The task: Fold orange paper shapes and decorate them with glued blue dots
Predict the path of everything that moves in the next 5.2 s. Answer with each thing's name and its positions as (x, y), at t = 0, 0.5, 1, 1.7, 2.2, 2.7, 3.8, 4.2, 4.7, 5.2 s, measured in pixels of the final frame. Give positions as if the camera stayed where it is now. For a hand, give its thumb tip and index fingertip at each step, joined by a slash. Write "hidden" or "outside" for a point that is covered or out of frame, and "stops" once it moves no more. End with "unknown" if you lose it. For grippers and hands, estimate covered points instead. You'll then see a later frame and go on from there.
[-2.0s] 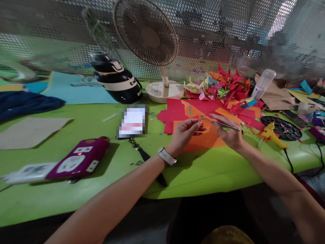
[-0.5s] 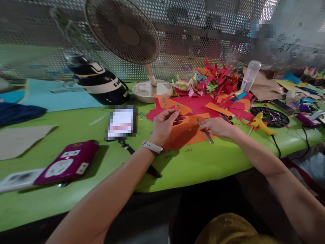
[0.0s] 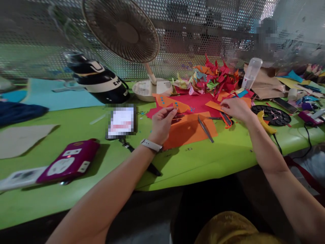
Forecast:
yellow hot glue gun: (264, 122) (264, 122) (264, 122) (264, 122) (264, 122) (264, 122) (269, 111) (223, 100) (207, 111) (208, 111)
tiny folded orange paper shape: (177, 109) (177, 109) (177, 108) (177, 109) (177, 108) (180, 111) (184, 113) stops
left hand: (178, 109)/(177, 109) (178, 109)/(177, 109) (177, 109)/(177, 109) (177, 110)/(177, 109) (178, 109)/(177, 109) (182, 112)/(181, 110) (186, 112)/(182, 112) (185, 112)/(184, 113) (188, 113)/(187, 115) (187, 113)/(187, 114)
right hand: (223, 108)/(219, 107) (223, 114)/(225, 116) (221, 121)/(223, 116) (205, 128)/(205, 124) (217, 124)/(212, 119) (252, 107)/(250, 104) (265, 117)/(267, 114) (220, 108)/(222, 108) (200, 117)/(207, 121) (200, 117)/(207, 122)

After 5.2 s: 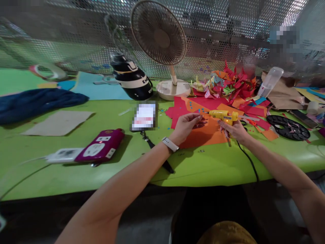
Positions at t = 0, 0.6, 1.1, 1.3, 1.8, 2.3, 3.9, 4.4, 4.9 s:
yellow hot glue gun: (226, 117) (225, 118) (224, 119) (224, 118) (224, 119) (224, 119) (222, 120) (227, 117) (272, 130)
tiny folded orange paper shape: (202, 115) (202, 116) (203, 115) (203, 115) (202, 115) (202, 115) (202, 115) (195, 111) (197, 111)
left hand: (204, 116)/(203, 117) (204, 117)/(203, 117) (204, 117)/(203, 117) (204, 117)/(203, 117) (204, 117)/(203, 117) (204, 117)/(203, 117) (205, 118)/(203, 117) (198, 111)/(197, 112) (198, 112)/(196, 111)
right hand: (217, 121)/(222, 127) (216, 122)/(220, 126) (214, 125)/(220, 127) (214, 125)/(221, 127) (213, 125)/(219, 127) (213, 125)/(219, 126) (213, 125)/(214, 124) (225, 125)/(228, 119) (269, 135)/(271, 126)

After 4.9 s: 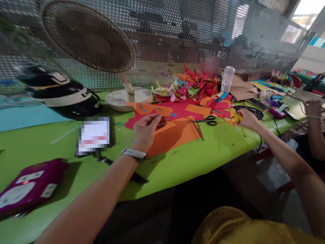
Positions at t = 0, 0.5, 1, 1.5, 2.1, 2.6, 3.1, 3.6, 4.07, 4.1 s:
metal tweezers: (198, 128) (198, 128) (194, 127) (191, 118) (197, 115) (181, 105) (173, 106) (171, 107) stops
tiny folded orange paper shape: (161, 115) (162, 117) (161, 117) (160, 115) (161, 116) (153, 115) stops
left hand: (162, 116)/(161, 116) (163, 117)/(162, 117) (163, 117)/(163, 117) (162, 116)/(162, 116) (161, 116)/(162, 116) (154, 114)/(153, 115) stops
right hand: (235, 122)/(236, 115) (235, 116)/(233, 110) (204, 130)/(197, 131) (198, 123)/(195, 123) (199, 117)/(202, 122) (177, 107)/(181, 110) (171, 110)/(171, 110) (170, 111)/(170, 112) stops

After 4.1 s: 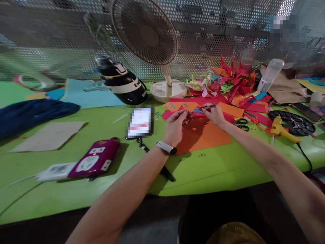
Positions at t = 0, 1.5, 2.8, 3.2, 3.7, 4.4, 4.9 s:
metal tweezers: (206, 107) (220, 105) (225, 109) (225, 109) (224, 110) (225, 110) (221, 116)
tiny folded orange paper shape: (187, 112) (189, 111) (202, 115) (202, 115) (201, 115) (201, 116) (195, 113)
left hand: (188, 112)/(187, 111) (190, 110)/(189, 111) (203, 117)/(203, 117) (203, 117)/(203, 117) (202, 117)/(202, 117) (202, 118)/(202, 117) (197, 114)/(196, 114)
right hand: (202, 109)/(199, 109) (209, 104)/(213, 105) (215, 106)/(217, 107) (215, 106)/(217, 108) (215, 107)/(217, 109) (218, 104)/(220, 111) (209, 120)/(213, 120)

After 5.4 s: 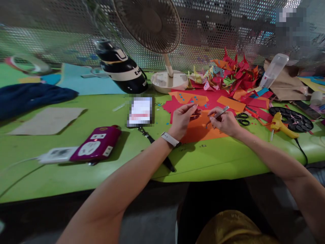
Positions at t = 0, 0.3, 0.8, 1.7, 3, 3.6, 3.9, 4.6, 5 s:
metal tweezers: (218, 115) (217, 116) (220, 113) (217, 116) (232, 108) stops
tiny folded orange paper shape: (197, 104) (197, 104) (198, 105) (197, 106) (206, 112) stops
left hand: (199, 106)/(197, 106) (199, 105)/(198, 106) (199, 106)/(197, 106) (199, 106)/(197, 107) (208, 113)/(207, 114) stops
right hand: (210, 118)/(208, 118) (210, 119)/(207, 119) (211, 115)/(209, 115) (209, 118)/(206, 117) (220, 105)/(218, 103) stops

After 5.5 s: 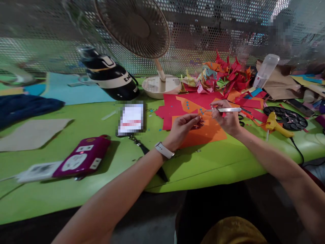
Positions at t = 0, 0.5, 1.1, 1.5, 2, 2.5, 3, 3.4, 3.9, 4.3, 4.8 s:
metal tweezers: (222, 110) (225, 105) (225, 104) (225, 104) (225, 104) (224, 104) (225, 104) (225, 104) (225, 104) (225, 104) (216, 108)
right hand: (211, 108)/(211, 106) (215, 103)/(216, 101) (217, 100)/(218, 101) (216, 100)/(219, 101) (216, 101)/(219, 100) (216, 100)/(219, 100) (215, 100)/(218, 100) (214, 101)/(217, 101) (214, 102)/(216, 101) (214, 102)/(215, 103) (208, 109)/(209, 107)

